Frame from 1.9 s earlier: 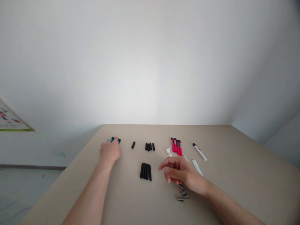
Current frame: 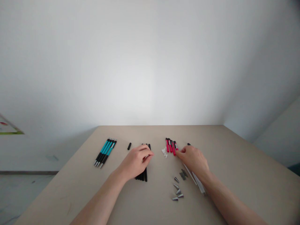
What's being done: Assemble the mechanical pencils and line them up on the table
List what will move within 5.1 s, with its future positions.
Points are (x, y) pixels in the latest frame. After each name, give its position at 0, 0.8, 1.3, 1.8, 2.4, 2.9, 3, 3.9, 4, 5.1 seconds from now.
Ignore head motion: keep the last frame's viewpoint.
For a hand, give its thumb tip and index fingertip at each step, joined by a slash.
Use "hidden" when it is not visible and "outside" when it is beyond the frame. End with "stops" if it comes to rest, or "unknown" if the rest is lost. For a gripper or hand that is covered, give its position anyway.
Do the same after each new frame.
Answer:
pink pencil barrel: (176, 147) (158, 156) (151, 149) (150, 150) (150, 151) (153, 152) (154, 153) (157, 156) (157, 155) (156, 158)
left hand: (150, 156)/(155, 158) (154, 153)/(156, 156) (150, 152)/(152, 155) (149, 151)/(155, 152) (150, 152)/(157, 151) (152, 156)/(158, 152) (151, 157)/(158, 154) (156, 160)/(163, 158) stops
right hand: (178, 151)/(180, 157) (164, 159)/(164, 160) (172, 150)/(171, 151) (167, 159)/(166, 155) (168, 159)/(168, 161) (167, 152)/(167, 156) (166, 151)/(165, 154) (163, 157)/(162, 157) (163, 158)/(162, 157) (180, 155)/(181, 158)

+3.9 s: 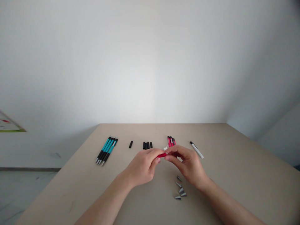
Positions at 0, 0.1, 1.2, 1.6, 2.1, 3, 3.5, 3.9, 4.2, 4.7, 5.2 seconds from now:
thin white refill tube: hidden hidden (190, 168) (190, 169) (189, 167) (182, 157) (187, 142) (183, 147) (176, 154) (171, 154) (169, 157)
left hand: (159, 159)/(166, 157) (159, 159)/(165, 156) (160, 158)/(164, 157) (158, 159)/(165, 158) (157, 157)/(162, 158) (157, 155)/(164, 157) (159, 155)/(165, 157) (165, 162)/(169, 168) (165, 164)/(168, 170) (164, 162)/(169, 166) (167, 163)/(170, 166)
right hand: (166, 156)/(165, 156) (166, 157)/(165, 156) (183, 154)/(184, 157) (185, 157)/(185, 160) (183, 153)/(183, 157) (173, 155)/(167, 149) (178, 146)/(174, 152) (174, 153)/(167, 157) (170, 157)/(163, 156) (176, 153)/(172, 150) (173, 156)/(171, 161)

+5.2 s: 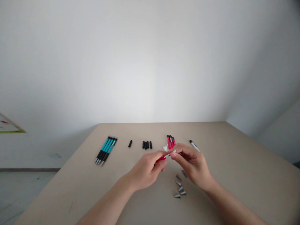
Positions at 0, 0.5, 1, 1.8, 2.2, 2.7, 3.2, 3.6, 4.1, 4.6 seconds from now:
pink pencil barrel: (161, 159) (151, 154) (147, 152) (148, 153) (150, 156) (151, 157) (156, 166) (158, 170) stops
thin white refill tube: (168, 155) (159, 145) (146, 136) (151, 138) (155, 139) (156, 140) (166, 151) (170, 157) (170, 156) (168, 155)
small metal spring: hidden hidden hidden hidden hidden (179, 170) (178, 148) (176, 150) (175, 151) (172, 151)
left hand: (166, 161)/(169, 164) (158, 147)/(160, 156) (147, 139)/(150, 146) (150, 140)/(153, 149) (154, 143)/(155, 152) (155, 144)/(156, 154) (165, 153)/(163, 164) (169, 159)/(166, 170) (169, 158)/(167, 169) (168, 156)/(168, 167)
right hand: (172, 154)/(170, 160) (172, 154)/(172, 159) (184, 164)/(183, 167) (187, 168)/(186, 172) (185, 171)/(185, 173) (183, 173)/(182, 173) (178, 145)/(179, 150) (179, 146)/(179, 151) (179, 146)/(178, 151) (176, 147)/(174, 152)

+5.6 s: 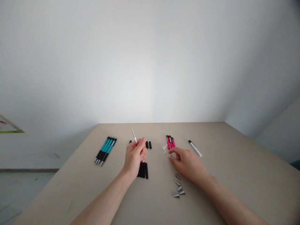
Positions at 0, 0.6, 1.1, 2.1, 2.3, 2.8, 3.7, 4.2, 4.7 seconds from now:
pink pencil barrel: (140, 154) (140, 155) (142, 150) (152, 168) (153, 168) (154, 168) stops
thin white refill tube: (136, 139) (136, 140) (141, 138) (162, 156) (163, 156) (164, 156) hidden hidden hidden
small metal spring: (134, 134) (135, 135) (139, 133) (166, 152) (167, 152) (167, 153) hidden hidden hidden
long black lower barrel tube: (147, 171) (147, 170) (158, 168) (175, 144) (175, 144) (173, 145) (165, 153) (166, 154) (168, 152)
left hand: (146, 138)/(141, 154) (147, 140)/(142, 155) (141, 135)/(146, 149) (162, 157)/(157, 172) (162, 158)/(157, 173) (164, 157)/(158, 172) (164, 162)/(171, 168) (166, 164)/(168, 168) (165, 159)/(163, 167)
right hand: (172, 157)/(169, 154) (153, 197)/(146, 186) (163, 167)/(155, 167) (178, 141)/(174, 141) (179, 140)/(175, 141) (177, 142)/(174, 142) (168, 149)/(167, 151) (168, 151)/(168, 152) (165, 157)/(164, 160)

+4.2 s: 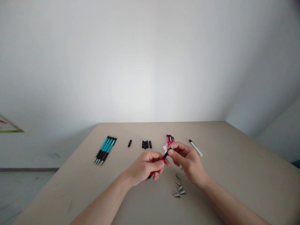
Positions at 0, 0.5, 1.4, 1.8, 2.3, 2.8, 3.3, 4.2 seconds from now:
left hand: (167, 163)/(169, 167) (166, 159)/(164, 167) (165, 153)/(164, 161) (166, 155)/(166, 165) (166, 153)/(165, 163) (168, 154)/(166, 164) (168, 156)/(165, 162) (166, 154)/(165, 168)
right hand: (169, 151)/(169, 152) (166, 156)/(165, 160) (169, 152)/(167, 153) (168, 155)/(166, 155) (167, 156)/(168, 157) (167, 156)/(168, 157) (166, 157)/(171, 161) (167, 155)/(167, 159)

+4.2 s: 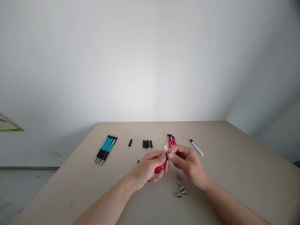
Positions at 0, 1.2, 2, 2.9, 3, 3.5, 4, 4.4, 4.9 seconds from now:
pink pencil barrel: (158, 169) (154, 157) (140, 144) (161, 167) (160, 166) (161, 175) (163, 170) (163, 170) (158, 165)
long black lower barrel tube: (168, 156) (165, 150) (145, 138) (167, 159) (166, 157) (169, 164) (169, 160) (169, 160) (161, 153)
short black rubber grip: (143, 144) (143, 144) (145, 142) (170, 168) (171, 167) (174, 187) (173, 177) (171, 176) (168, 165)
left hand: (167, 154)/(166, 168) (164, 152)/(160, 157) (148, 145)/(148, 138) (172, 164)/(176, 171) (172, 162)/(174, 170) (179, 175)/(177, 200) (178, 164)/(175, 185) (177, 163)/(174, 185) (169, 153)/(169, 170)
right hand: (168, 155)/(168, 159) (167, 151)/(171, 157) (167, 150)/(165, 152) (165, 157)/(164, 163) (165, 156)/(164, 162) (170, 163)/(163, 165) (167, 159)/(166, 165) (167, 158)/(166, 166) (167, 153)/(163, 161)

